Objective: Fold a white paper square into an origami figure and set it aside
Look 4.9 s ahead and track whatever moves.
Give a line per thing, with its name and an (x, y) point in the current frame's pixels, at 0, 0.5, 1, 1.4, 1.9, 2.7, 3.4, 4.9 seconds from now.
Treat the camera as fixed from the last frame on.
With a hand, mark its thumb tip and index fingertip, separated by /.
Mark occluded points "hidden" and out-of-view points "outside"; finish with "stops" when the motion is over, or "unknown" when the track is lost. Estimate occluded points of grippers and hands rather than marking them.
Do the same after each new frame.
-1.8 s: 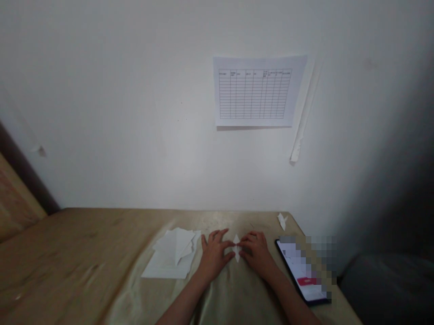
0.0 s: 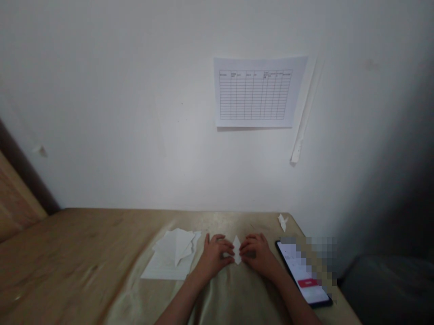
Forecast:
left hand: (234, 260)/(235, 257) (235, 258)/(235, 259) (233, 254)/(236, 256) (232, 252)/(235, 254) (236, 258)/(235, 249) (232, 250)/(235, 251) (232, 251)/(232, 253) (232, 255)/(234, 250)
right hand: (244, 258)/(239, 258) (243, 259)/(240, 258) (243, 261)/(240, 256) (240, 260)/(240, 254) (244, 256)/(239, 249) (243, 249)/(240, 251) (240, 250)/(240, 251) (242, 254)/(240, 248)

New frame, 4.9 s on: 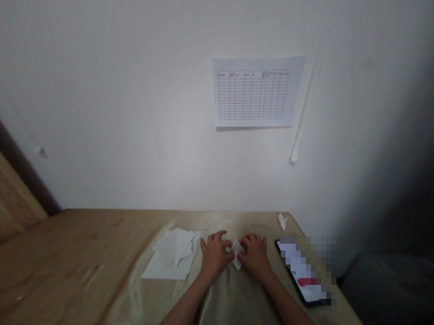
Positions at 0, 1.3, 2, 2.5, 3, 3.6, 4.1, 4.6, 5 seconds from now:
left hand: (232, 254)/(234, 250) (232, 254)/(235, 248) (233, 262)/(234, 249) (233, 267)/(235, 249) (234, 267)/(235, 249) (233, 265)/(234, 248) (238, 267)/(235, 249) stops

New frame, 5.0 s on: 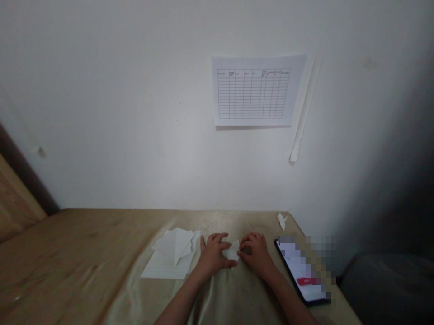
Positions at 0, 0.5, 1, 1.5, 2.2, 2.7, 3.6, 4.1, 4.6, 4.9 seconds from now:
white folded origami paper: (233, 252) (233, 251) (233, 251) (234, 252) (237, 256) (234, 261) stops
left hand: (237, 268)/(234, 248) (237, 264)/(234, 248) (237, 263)/(235, 248) (237, 260)/(234, 248) (234, 250)/(234, 253) (232, 247)/(233, 247) (234, 252)/(233, 249) (233, 251)/(234, 248) unknown

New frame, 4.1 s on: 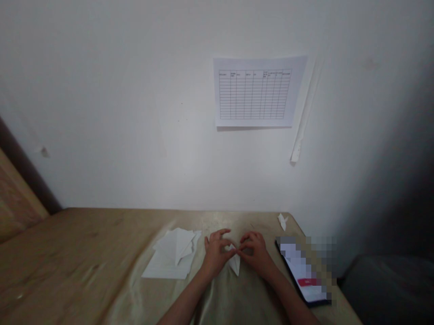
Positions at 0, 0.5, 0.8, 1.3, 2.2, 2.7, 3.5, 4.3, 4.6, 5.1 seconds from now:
white folded origami paper: (235, 260) (234, 260) (234, 259) (235, 259) (233, 256) (237, 251) stops
right hand: (237, 252)/(238, 253) (239, 255)/(238, 255) (239, 254)/(239, 254) (237, 250)/(236, 249) (239, 252)/(239, 252) (245, 247)/(243, 248) (242, 251)/(240, 252) (241, 254)/(240, 252) (234, 260)/(239, 252) (234, 269)/(240, 250)

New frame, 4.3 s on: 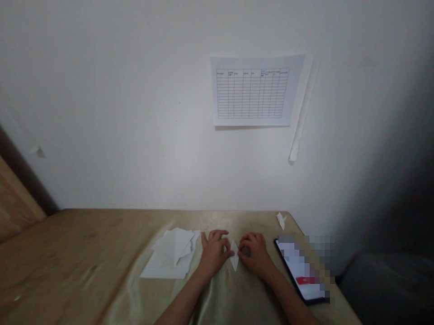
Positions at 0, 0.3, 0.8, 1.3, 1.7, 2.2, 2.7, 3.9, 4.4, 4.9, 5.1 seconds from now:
left hand: (232, 252)/(230, 252) (231, 252)/(229, 247) (231, 252)/(228, 246) (228, 251)/(229, 232) (226, 248)/(230, 232) (225, 242)/(227, 235) (223, 241)/(222, 243) (232, 259)/(235, 241) (226, 255)/(230, 240) (217, 242)/(222, 240) (218, 241)/(223, 241)
right hand: (240, 253)/(239, 252) (233, 259)/(238, 251) (233, 268)/(239, 249) (238, 260)/(235, 251) (239, 258)/(233, 257) (241, 258)/(234, 254) (243, 258)/(234, 254) (241, 250)/(240, 253) stops

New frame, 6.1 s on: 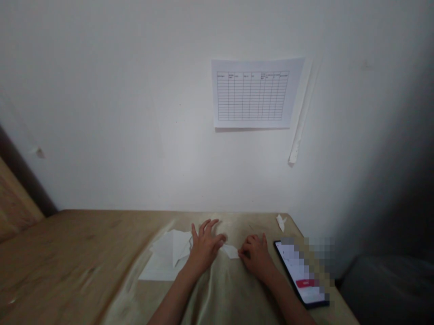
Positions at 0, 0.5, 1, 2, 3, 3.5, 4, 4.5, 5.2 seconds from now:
left hand: (220, 244)/(225, 240) (229, 264)/(234, 245) (226, 261)/(225, 243) (226, 254)/(231, 234) (230, 266)/(227, 243) (231, 265)/(225, 241) (228, 267)/(225, 242) (222, 260)/(224, 243) (226, 257)/(232, 250)
right hand: (241, 252)/(241, 256) (241, 252)/(241, 255) (241, 252)/(241, 256) (242, 253)/(240, 252) (243, 253)/(237, 250) (243, 254)/(237, 251) (244, 249)/(237, 247) stops

